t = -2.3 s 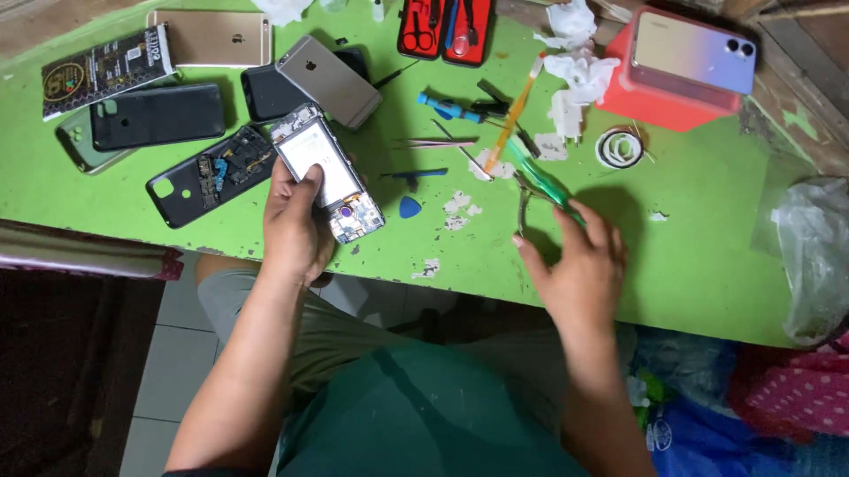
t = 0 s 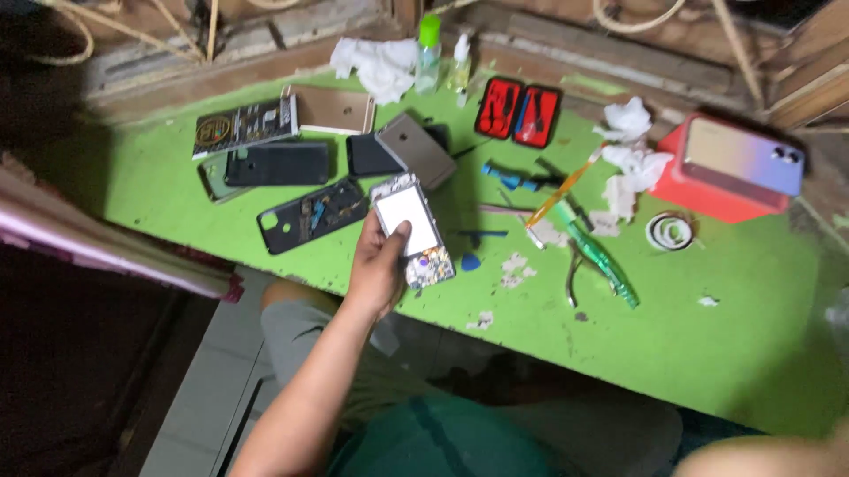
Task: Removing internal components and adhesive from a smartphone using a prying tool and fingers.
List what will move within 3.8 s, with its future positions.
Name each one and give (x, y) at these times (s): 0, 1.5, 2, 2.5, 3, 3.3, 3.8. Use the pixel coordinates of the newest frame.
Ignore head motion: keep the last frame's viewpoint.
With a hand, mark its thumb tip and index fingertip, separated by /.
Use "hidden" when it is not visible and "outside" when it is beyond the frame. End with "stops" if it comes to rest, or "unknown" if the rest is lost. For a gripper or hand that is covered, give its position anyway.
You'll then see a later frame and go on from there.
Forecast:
blue triangular pry pick: hidden (505, 187) (508, 186) (495, 202) (480, 220) (465, 240) (442, 242)
blue-handled screwdriver: (509, 178) (488, 194) (481, 178) stops
left hand: (407, 227)/(398, 195) (399, 230)/(387, 194) (400, 229)/(388, 192) (399, 227)/(387, 192) (405, 238)/(382, 200) (406, 246)/(380, 210) (407, 239)/(388, 213)

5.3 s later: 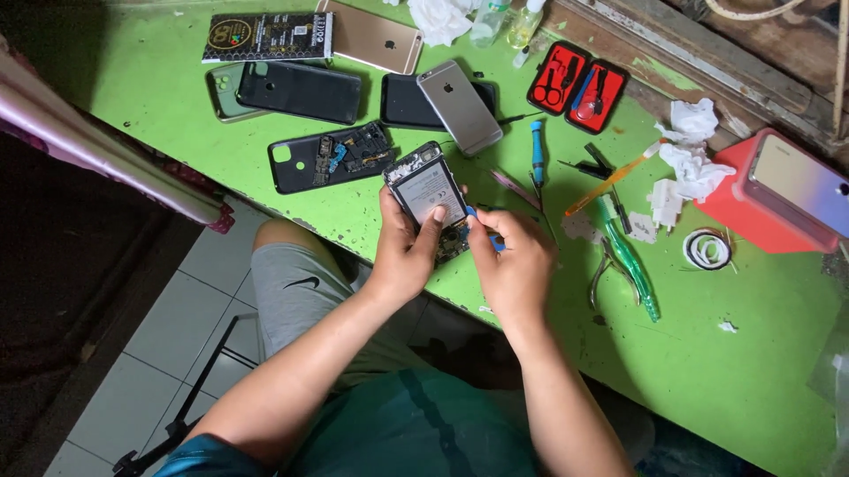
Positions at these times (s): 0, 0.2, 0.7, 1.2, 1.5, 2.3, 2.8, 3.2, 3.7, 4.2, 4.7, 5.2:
blue triangular pry pick: (471, 212) (470, 215) (470, 215) hidden hidden (497, 222) (473, 214) (472, 210) (471, 208) (514, 225) (507, 249) (501, 234)
left hand: (445, 215)/(425, 181) (446, 215)/(425, 180) (444, 216)/(423, 180) (446, 216)/(427, 180) (441, 214)/(422, 178) (446, 209)/(422, 175) (446, 212)/(423, 176) (443, 210)/(425, 177) (443, 211)/(426, 175) (436, 220)/(427, 181) (449, 192)/(420, 147) (451, 229)/(443, 164)
right hand: (475, 217)/(478, 217) (474, 220)/(475, 222) (475, 222)/(473, 225) (473, 224)/(471, 227) (472, 222)/(472, 227) (493, 226)/(495, 229) (474, 220)/(478, 218) (474, 216)/(475, 215) (475, 213)/(476, 215) (515, 235)/(523, 224) (502, 250)/(505, 244) (504, 247)/(497, 244)

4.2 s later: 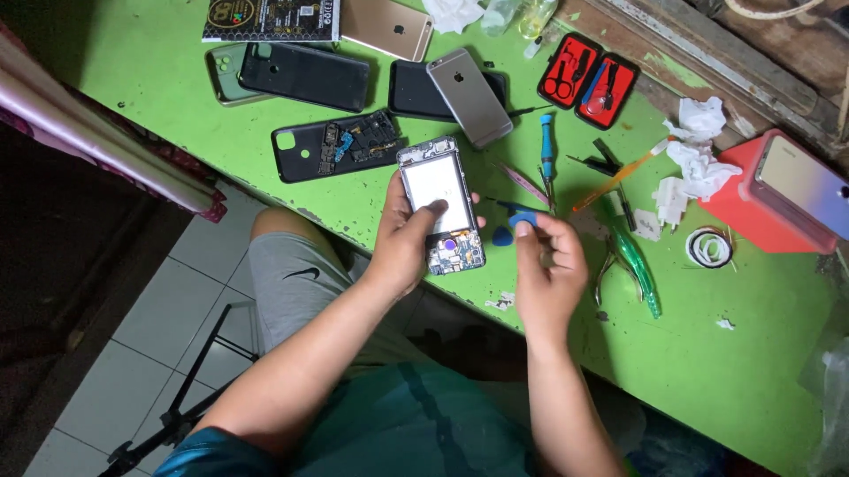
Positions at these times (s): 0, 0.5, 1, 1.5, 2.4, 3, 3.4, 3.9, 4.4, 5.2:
opened smartphone with exposed battery: (440, 205) (435, 194) (453, 193) (441, 195) stops
blue triangular pry pick: (523, 220) (515, 243) (509, 228) stops
green toothbrush: (633, 260) (633, 260) (633, 260) (633, 260) (633, 260) (633, 260) (628, 236) (633, 210) (487, 229) (484, 219)
clear bottle with green cap: (500, 13) (500, 13) (500, 13) (500, 13) (463, 140) (419, 271) (387, 217) (424, 193) (436, 184) (426, 160)
left hand: (448, 214)/(438, 173) (461, 185)/(432, 138) (461, 223)/(454, 156) (481, 247)/(478, 215) (487, 200)/(461, 80) (432, 293)/(443, 215) (413, 247)/(412, 196) (445, 217)/(451, 174) (408, 188)/(450, 174) (409, 184)/(428, 171)
right hand: (524, 230)/(533, 219) (511, 245)/(514, 239) (513, 242)/(506, 238) (527, 171)/(537, 148) (479, 147)/(505, 102) (454, 284)/(464, 250) (644, 261)/(651, 258) (628, 239)/(639, 228) (489, 245)/(493, 225) (486, 244)/(492, 224)

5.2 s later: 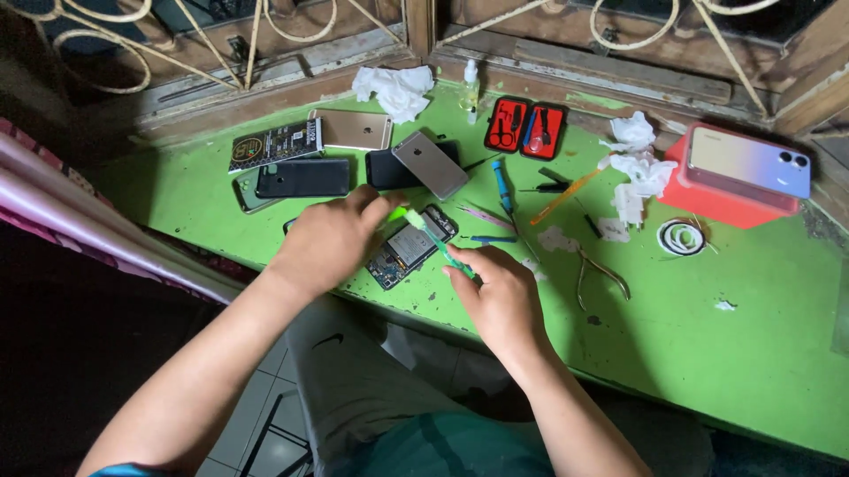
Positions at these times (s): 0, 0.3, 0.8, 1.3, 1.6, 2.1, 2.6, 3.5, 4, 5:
green toothbrush: (448, 252) (451, 258) (470, 255) (532, 262) (513, 256) (520, 255) (526, 255) (510, 272) (501, 267) (497, 270)
clear bottle with green cap: (391, 216) (400, 233) (415, 224) (427, 47) (426, 42) (437, 72) stops
left hand: (378, 236)/(389, 223) (381, 243)/(395, 228) (409, 238)/(417, 213) (438, 55)/(438, 25) (435, 46)/(429, 17) (458, 78)/(426, 23) (457, 215)/(451, 205) (455, 258)/(464, 248) (440, 244)/(471, 242) (401, 237)/(468, 240)
right hand: (451, 270)/(451, 253) (451, 273)/(450, 256) (472, 271)/(472, 253) (526, 285)/(535, 267) (515, 284)/(522, 262) (518, 282)/(526, 259) (524, 276)/(531, 261) (503, 294)/(513, 268) (510, 294)/(499, 273) (507, 292)/(502, 271)

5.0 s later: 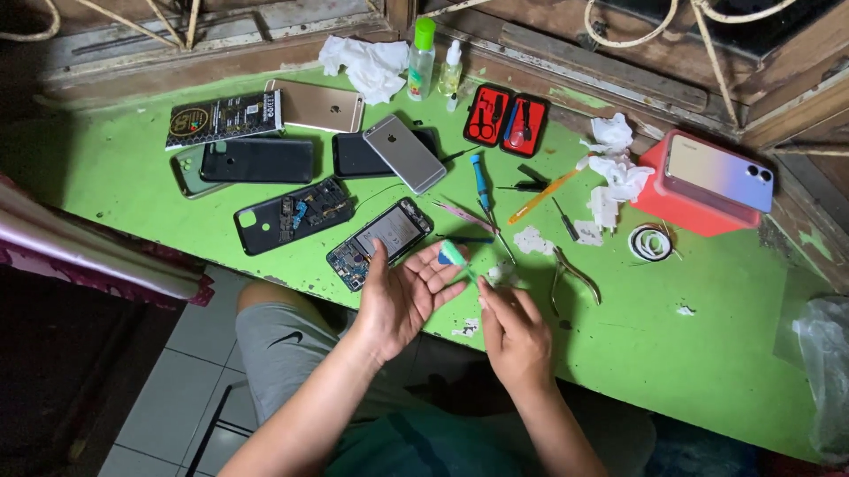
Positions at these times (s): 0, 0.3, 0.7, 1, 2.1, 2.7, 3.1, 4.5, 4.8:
blue triangular pry pick: (444, 257) (444, 253) (428, 263) (420, 274) (423, 276) (483, 257) stops
blue triangular pry pick: (461, 260) (461, 260) (461, 260) (461, 260) (461, 260) (461, 260) (458, 254) (409, 282) (406, 287)
green toothbrush: (478, 278) (479, 273) (492, 297) (475, 302) (452, 314) (499, 248) (468, 233) (439, 309) (439, 305)
left hand: (375, 239)/(447, 244) (417, 250)/(446, 243) (422, 253)/(430, 247) (381, 237)/(438, 233) (360, 246)/(448, 230) (335, 274)/(401, 225) (323, 288)/(387, 233) (334, 246)/(432, 221) (338, 246)/(434, 223)
right hand: (486, 300)/(483, 279) (486, 302)/(483, 282) (494, 317)/(494, 293) (486, 318)/(479, 297) (456, 323)/(453, 304) (489, 272)/(495, 269) (460, 264)/(469, 254) (453, 327)/(444, 305) (448, 323)/(440, 299)

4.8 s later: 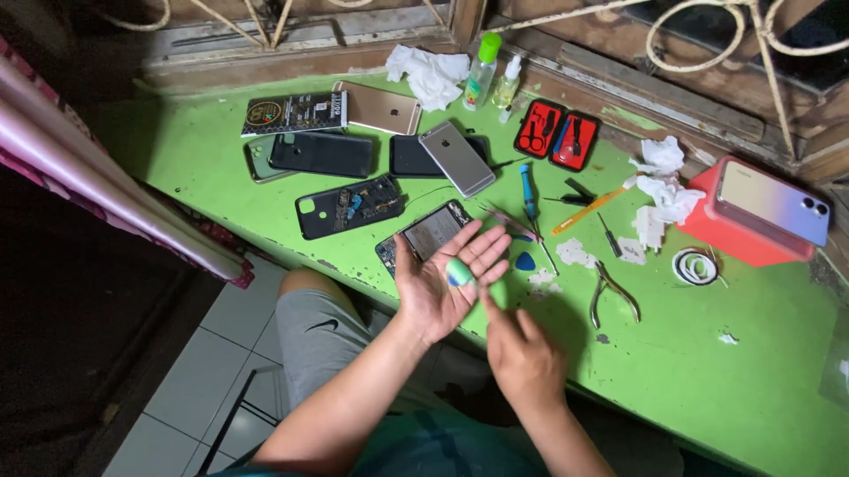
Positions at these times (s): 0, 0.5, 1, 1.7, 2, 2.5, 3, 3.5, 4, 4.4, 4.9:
opened smartphone with exposed battery: (424, 237) (424, 237) (424, 237) (424, 237) (424, 237) (424, 237) (424, 237) (441, 231) (443, 233) (448, 245) (437, 240)
blue triangular pry pick: (524, 262) (524, 262) (524, 262) (524, 262) (524, 262) (524, 262) (524, 262) (527, 259) (529, 256) (506, 253) (479, 248)
blue triangular pry pick: (454, 278) (463, 275) (464, 274) (465, 271) (461, 275) (462, 274) (471, 277) (503, 259) (489, 263) (489, 263) hidden
green toothbrush: (483, 299) (479, 274) (484, 266) (501, 293) (494, 297) (592, 261) (628, 249) stops
left hand: (392, 234)/(484, 221) (390, 239)/(480, 219) (394, 239)/(484, 222) (401, 234)/(488, 222) (402, 238)/(487, 230) (400, 237)/(482, 223) (415, 242)/(489, 226) (457, 249)/(443, 208) (450, 254)/(434, 217) (467, 228)/(447, 209) (445, 229)/(426, 210)
right hand: (485, 321)/(481, 296) (476, 297)/(480, 281) (470, 275)/(484, 278) (504, 318)/(503, 292) (495, 322)/(495, 297) (598, 289)/(600, 267) (512, 289)/(519, 264) (507, 264)/(509, 267) (523, 269)/(537, 258) (506, 262)/(510, 248) (485, 253)/(488, 245)

